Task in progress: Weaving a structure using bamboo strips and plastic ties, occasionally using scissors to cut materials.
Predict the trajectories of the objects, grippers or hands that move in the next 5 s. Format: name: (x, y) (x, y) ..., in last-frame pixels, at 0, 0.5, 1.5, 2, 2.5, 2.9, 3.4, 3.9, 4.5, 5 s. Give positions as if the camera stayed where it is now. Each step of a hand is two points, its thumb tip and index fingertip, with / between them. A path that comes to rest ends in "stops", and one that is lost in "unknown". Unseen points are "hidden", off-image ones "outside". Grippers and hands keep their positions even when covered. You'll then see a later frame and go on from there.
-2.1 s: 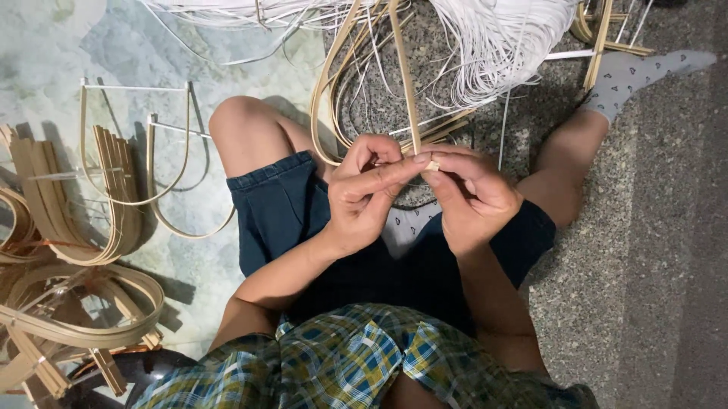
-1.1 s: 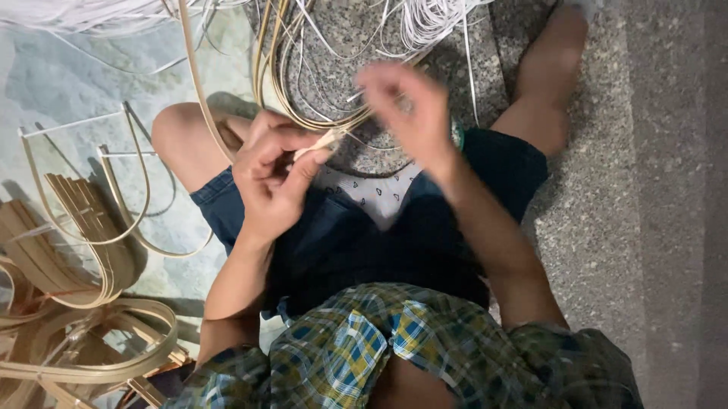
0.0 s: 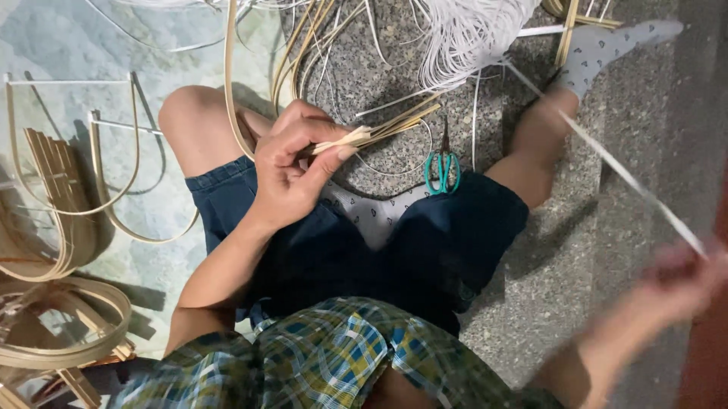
U-shaped bamboo frame: (250, 148) (304, 148) (276, 170) (276, 171) (275, 171) (276, 170) (250, 159) (237, 159) (239, 164) (253, 163)
white plastic tie strip: (614, 165) (496, 186) (503, 141) (498, 145) (500, 146) (501, 149) (500, 146) (489, 164) (412, 192) (438, 191)
left hand: (348, 151)/(348, 132) (410, 152)/(418, 126) (381, 171)/(392, 147) (379, 173)/(390, 151) (381, 176)/(393, 152) (380, 174)/(394, 150) (354, 173)/(373, 158) (363, 186)/(366, 170) (358, 167)/(366, 153) (367, 192)/(380, 173)
right hand: (704, 270)/(691, 254) (722, 320)/(711, 309) (420, 155)/(426, 152) (412, 160)/(420, 155) (412, 160)/(420, 158) (412, 160)/(418, 154) (389, 153)/(393, 149) (390, 165)/(390, 159) (364, 201)/(367, 203) (402, 127)/(399, 129)

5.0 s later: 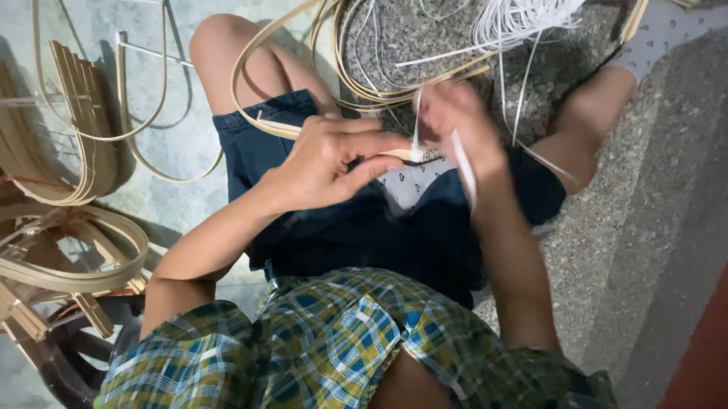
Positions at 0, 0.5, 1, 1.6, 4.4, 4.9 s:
U-shaped bamboo frame: (282, 130) (275, 130) (265, 118) (341, 99) hidden hidden
white plastic tie strip: (464, 165) (480, 150) (473, 208) (532, 238) (609, 261) (564, 154)
left hand: (394, 161)/(407, 141) (396, 169)/(412, 152) (400, 156)/(413, 133) (413, 188)/(422, 160) unknown
right hand: (425, 106)/(422, 108) (443, 103)/(429, 110) (434, 167)/(423, 173) (369, 162)/(365, 144) (381, 103)/(374, 101) (353, 57)/(364, 51)

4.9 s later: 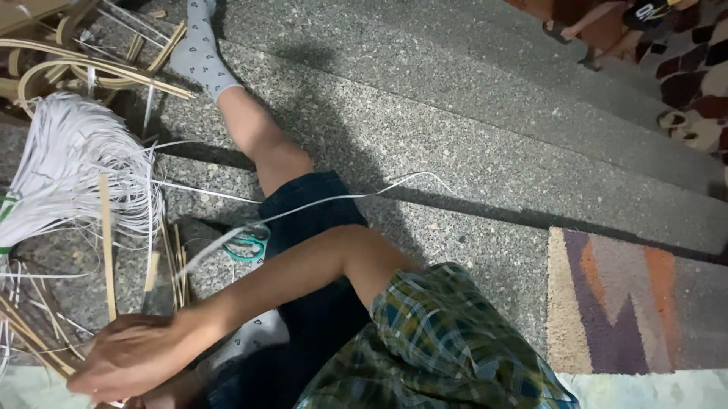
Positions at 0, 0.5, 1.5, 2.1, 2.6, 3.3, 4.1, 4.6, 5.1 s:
U-shaped bamboo frame: hidden (123, 336) (119, 367) (94, 384) (115, 373) (86, 403) (96, 398) (120, 375) (106, 364)
white plastic tie strip: (290, 210) (255, 156) (175, 302) (163, 289) (192, 277) (171, 292) (120, 371) (155, 256) (183, 296)
right hand: (103, 403)/(106, 387) (180, 221)/(181, 217) outside/(109, 402) (106, 374)/(107, 367) (187, 317)/(172, 314) (120, 366)/(129, 355) (117, 390)/(116, 380) (177, 216)/(180, 209) (164, 360)/(159, 370)

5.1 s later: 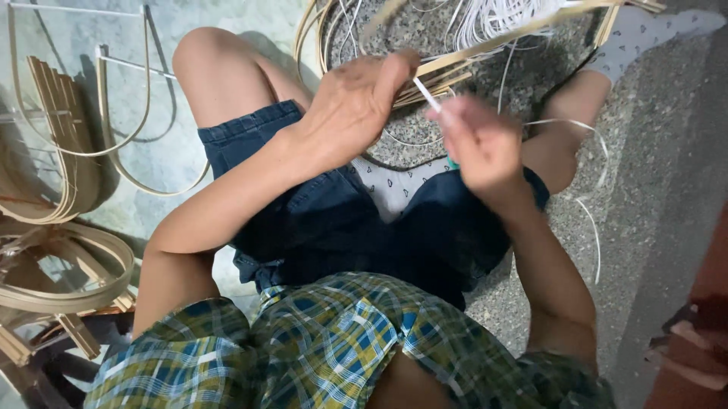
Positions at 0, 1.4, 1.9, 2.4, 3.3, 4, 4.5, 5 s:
U-shaped bamboo frame: (432, 64) (408, 111) (385, 90) (433, 94) outside (430, 79) (431, 85) (444, 102)
white plastic tie strip: (535, 123) (508, 188) (679, 197) (482, 204) (480, 159) (426, 158) stops
left hand: (392, 90)/(405, 66) (385, 136)/(404, 115) (389, 146)/(414, 125) (403, 140)/(436, 111) outside (389, 104)/(408, 76) (408, 124)/(413, 105) (420, 133)/(428, 117)
right hand: (441, 122)/(426, 118) (494, 185)/(470, 173) (512, 145)/(482, 157) (420, 212)/(427, 242) (668, 271)/(645, 283) (430, 159)/(415, 151) (442, 167)/(430, 159) (450, 179)/(437, 179)

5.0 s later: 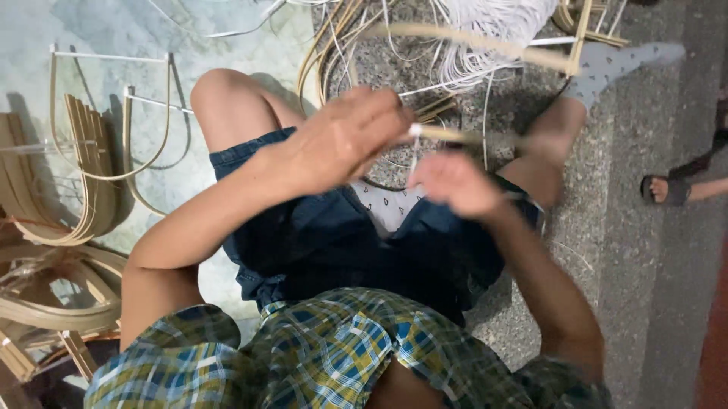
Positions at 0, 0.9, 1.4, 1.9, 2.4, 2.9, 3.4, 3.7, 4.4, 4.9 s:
U-shaped bamboo frame: (421, 114) (415, 127) (410, 121) (416, 129) (373, 101) (366, 53) (417, 91) (381, 88) (406, 126) (407, 125)
white plastic tie strip: (415, 170) (455, 92) (439, 93) (439, 101) (387, 195) (466, 143) (418, 123) (416, 115) (427, 84) (431, 75)
left hand: (402, 144)/(408, 129) (403, 154)/(411, 130) (405, 141)/(402, 121) (402, 156)/(405, 139) (353, 117)/(358, 96) (335, 80)/(337, 70) (392, 114)/(399, 93) (377, 129)/(381, 113) (396, 139)/(388, 125) (392, 141)/(391, 125)
right hand: (440, 189)/(428, 190) (528, 65)/(480, 78) (412, 205)/(406, 212) (450, 107)/(442, 113) (401, 207)/(401, 219) (576, 188)/(561, 190) (418, 138)/(411, 121) (425, 112)/(416, 108) (450, 78)/(440, 87) (445, 78)/(445, 90)

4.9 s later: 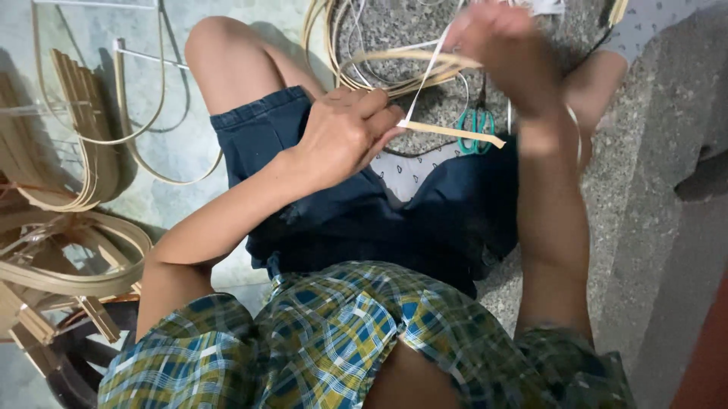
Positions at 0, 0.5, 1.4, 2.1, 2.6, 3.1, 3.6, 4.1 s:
U-shaped bamboo frame: (409, 114) (400, 105) (400, 90) (391, 61) (390, 78) (396, 76) (404, 92) (389, 98)
white plastic tie strip: (435, 57) (427, 47) (515, 188) (399, 91) (396, 131) (389, 157) (388, 180) (522, 137)
left hand: (394, 130)/(392, 114) (382, 121)/(385, 103) (345, 117)/(352, 105) (367, 99)/(372, 82) (364, 105)/(372, 87) (355, 107)/(369, 85) (360, 118)/(380, 93) (372, 127)/(362, 120)
right hand: (450, 59)/(450, 73) (453, 38)/(449, 57) (661, 237)/(670, 244) (404, 84)/(394, 88) (404, 143)/(394, 150) (408, 157)/(393, 166) (397, 175)/(393, 186) (411, 130)/(406, 135)

